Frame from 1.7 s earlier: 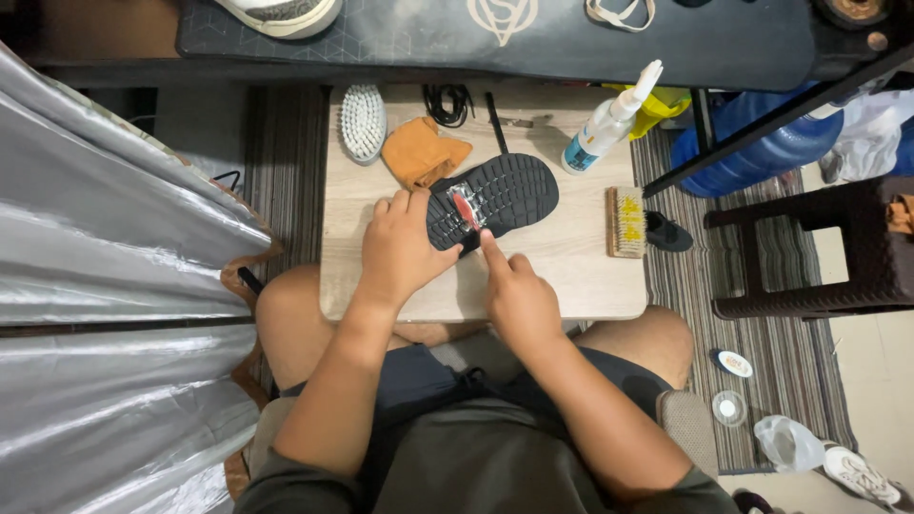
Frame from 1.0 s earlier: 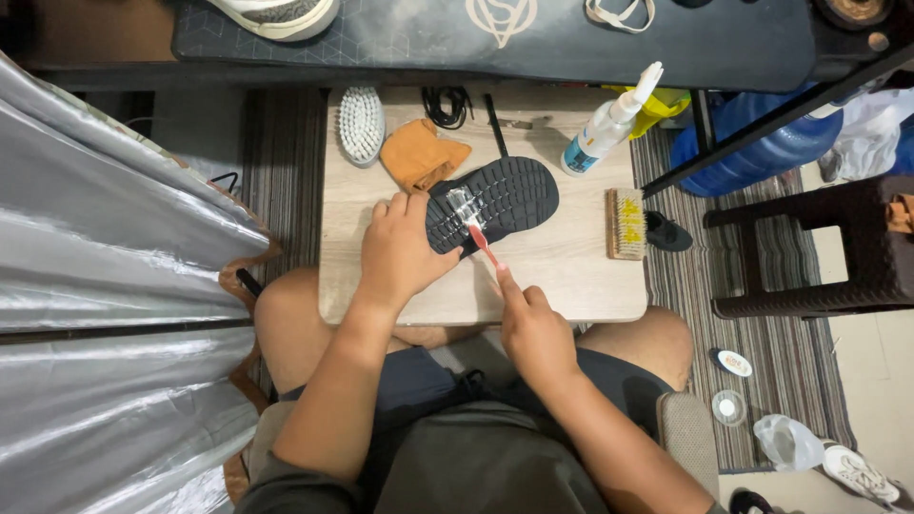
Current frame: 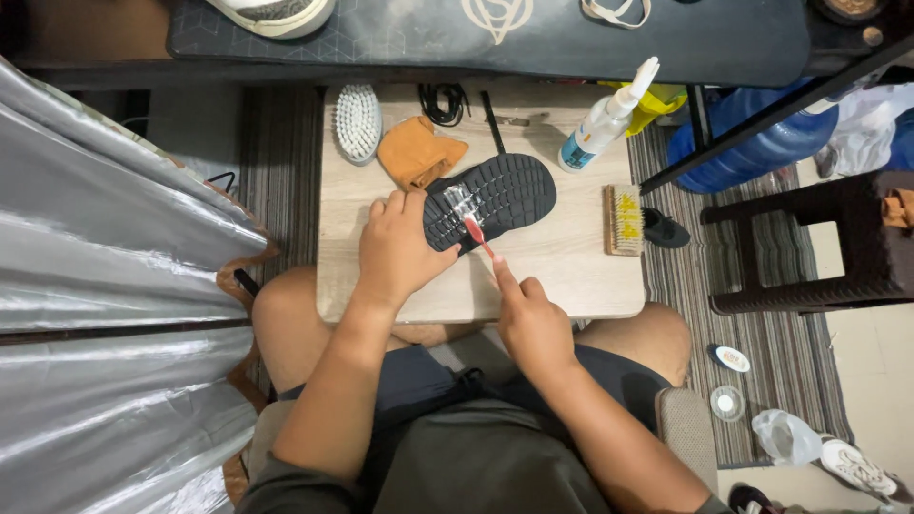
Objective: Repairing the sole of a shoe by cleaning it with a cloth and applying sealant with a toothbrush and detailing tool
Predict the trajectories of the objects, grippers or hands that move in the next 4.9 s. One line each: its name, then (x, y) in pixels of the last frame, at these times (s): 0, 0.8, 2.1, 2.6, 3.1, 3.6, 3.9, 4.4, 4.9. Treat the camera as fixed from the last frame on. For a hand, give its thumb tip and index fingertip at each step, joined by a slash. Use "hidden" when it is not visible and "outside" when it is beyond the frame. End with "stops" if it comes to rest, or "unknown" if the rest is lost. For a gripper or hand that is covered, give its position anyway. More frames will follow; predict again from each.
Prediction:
black sandal with treaded sole: (486, 198) (486, 197) (486, 199) (486, 199) (504, 217) (522, 239) stops
red toothbrush: (490, 253) (459, 200) (468, 213) (485, 241) (495, 240) (510, 274) (502, 258) (519, 297) (498, 252)
left hand: (456, 253)/(423, 202) (452, 254)/(422, 199) (455, 251)/(422, 200) (455, 252)/(423, 200) (478, 268)/(440, 218) (488, 294)/(461, 238) stops
right hand: (511, 302)/(499, 259) (481, 248)/(466, 206) (488, 267)/(476, 221) (509, 288)/(495, 249) (519, 292)/(504, 245) (524, 329)/(516, 279) (518, 324)/(511, 263) (534, 351)/(527, 305) (512, 305)/(505, 257)

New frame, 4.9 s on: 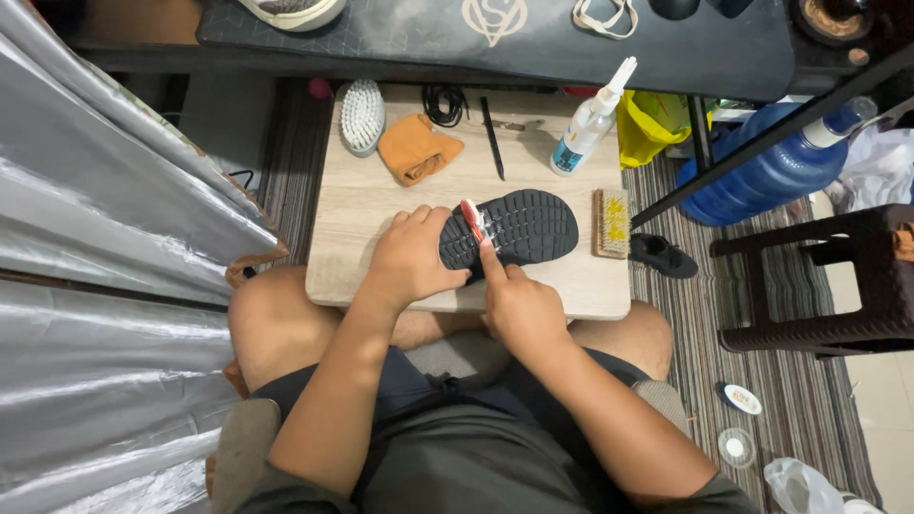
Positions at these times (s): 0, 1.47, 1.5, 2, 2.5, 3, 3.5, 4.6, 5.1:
red toothbrush: (481, 237) (493, 255) (491, 251) (506, 286) (498, 269) (494, 256) (503, 284) (490, 251) (499, 276)
left hand: (471, 279)/(448, 218) (478, 294)/(450, 235) stops
right hand: (493, 291)/(488, 242) (499, 321)/(499, 263) (495, 317)/(497, 256) (532, 342)/(517, 298) (522, 324)/(507, 279) (505, 315)/(500, 262) (530, 338)/(515, 297) (494, 318)/(497, 260) (521, 328)/(509, 285)

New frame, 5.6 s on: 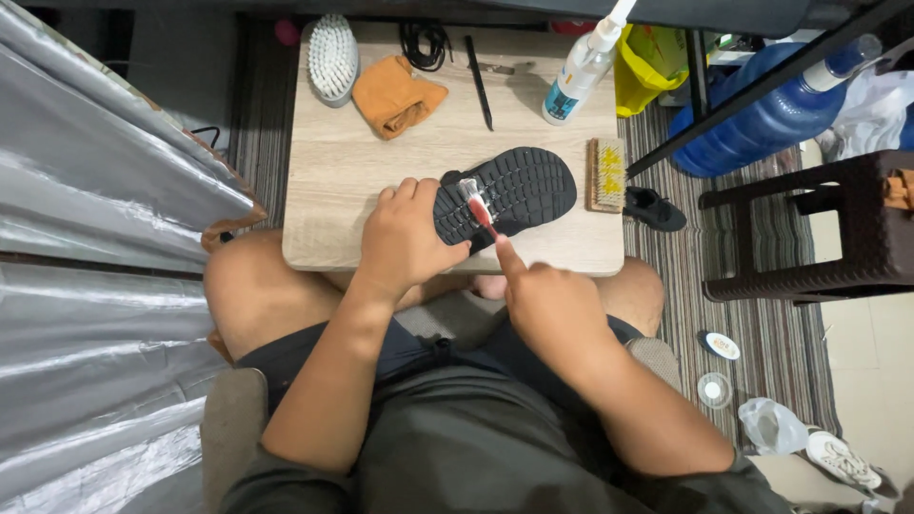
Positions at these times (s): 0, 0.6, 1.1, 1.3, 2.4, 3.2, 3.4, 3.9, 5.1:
red toothbrush: (494, 234) (475, 198) (491, 230) (478, 200) (493, 234) (495, 236) (498, 247) (484, 212) (491, 229)
right hand: (515, 283)/(503, 244) (498, 249)/(483, 206) (518, 283)/(503, 241) (486, 271)/(487, 209) (514, 287)/(506, 245) (516, 290)/(506, 248) (521, 300)/(508, 261) (484, 280)/(492, 219) (502, 284)/(501, 241)

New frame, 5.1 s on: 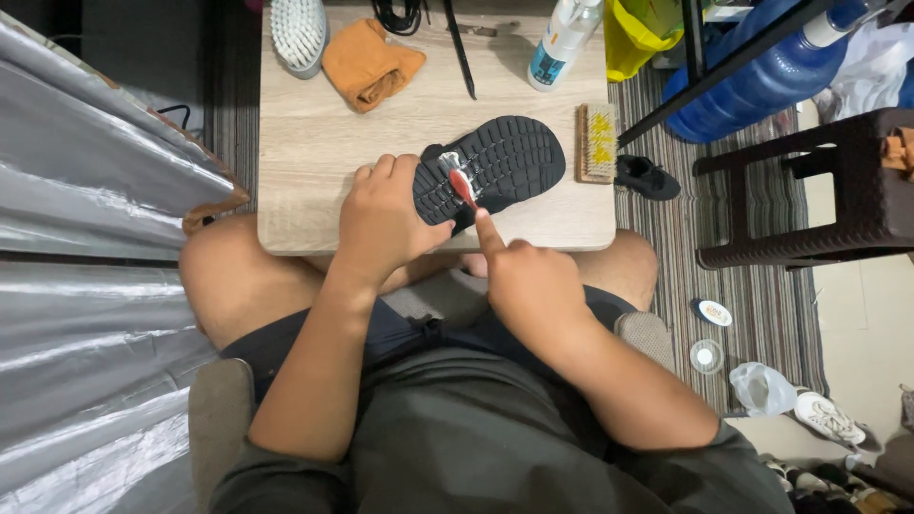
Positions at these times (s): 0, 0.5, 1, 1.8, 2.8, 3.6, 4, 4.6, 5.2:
red toothbrush: (476, 207) (475, 212) (458, 177) (458, 176) (462, 182) (457, 177) (479, 223) (474, 208) (449, 171)
right hand: (488, 264)/(486, 219) (479, 269)/(482, 222) (462, 257)/(465, 187) (467, 257)/(466, 187) (467, 264)/(470, 190) (469, 258)/(469, 187) (505, 277)/(491, 236) (491, 267)/(486, 219) (464, 261)/(461, 179)

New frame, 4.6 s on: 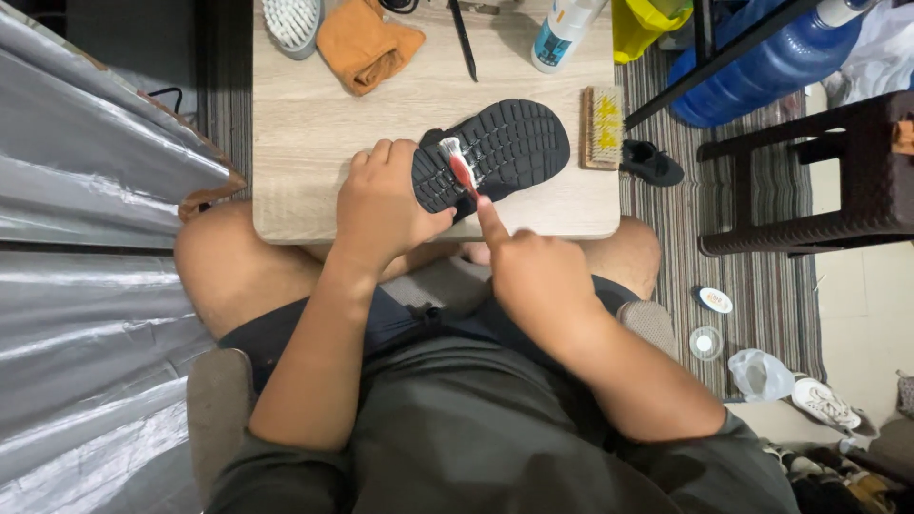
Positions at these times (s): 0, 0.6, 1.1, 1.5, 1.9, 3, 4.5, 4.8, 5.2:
red toothbrush: (477, 196) (451, 156) (482, 211) (461, 163) (486, 214) (466, 174) (484, 214) (464, 171) (488, 218)
right hand: (494, 257)/(489, 207) (466, 250)/(463, 165) (506, 269)/(495, 224) (469, 240)/(470, 177) (507, 273)/(495, 228) (470, 248)/(472, 186) (508, 272)/(496, 229) (470, 247)/(472, 180) (512, 277)/(499, 232)

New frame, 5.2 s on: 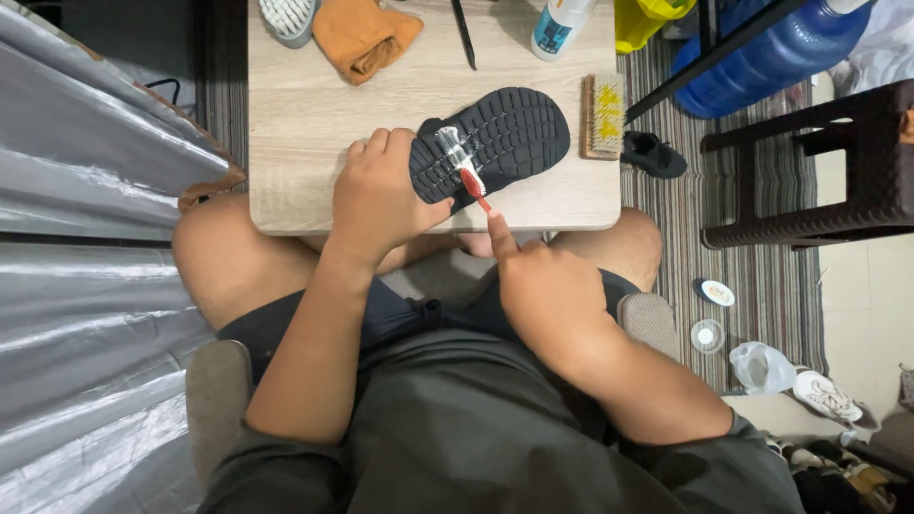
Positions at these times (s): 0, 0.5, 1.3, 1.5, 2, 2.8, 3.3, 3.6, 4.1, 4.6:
red toothbrush: (487, 208) (460, 153) (459, 150) (460, 145) (478, 163) (468, 153) (495, 201) (469, 148) (495, 207) (477, 170)
right hand: (511, 268)/(497, 223) (463, 237)/(468, 163) (472, 238)/(468, 158) (482, 195)/(472, 152) (500, 223)/(486, 170) (479, 229)/(477, 158) (512, 262)/(504, 210) (484, 210)/(477, 156) (511, 271)/(504, 215) (487, 238)/(485, 178)

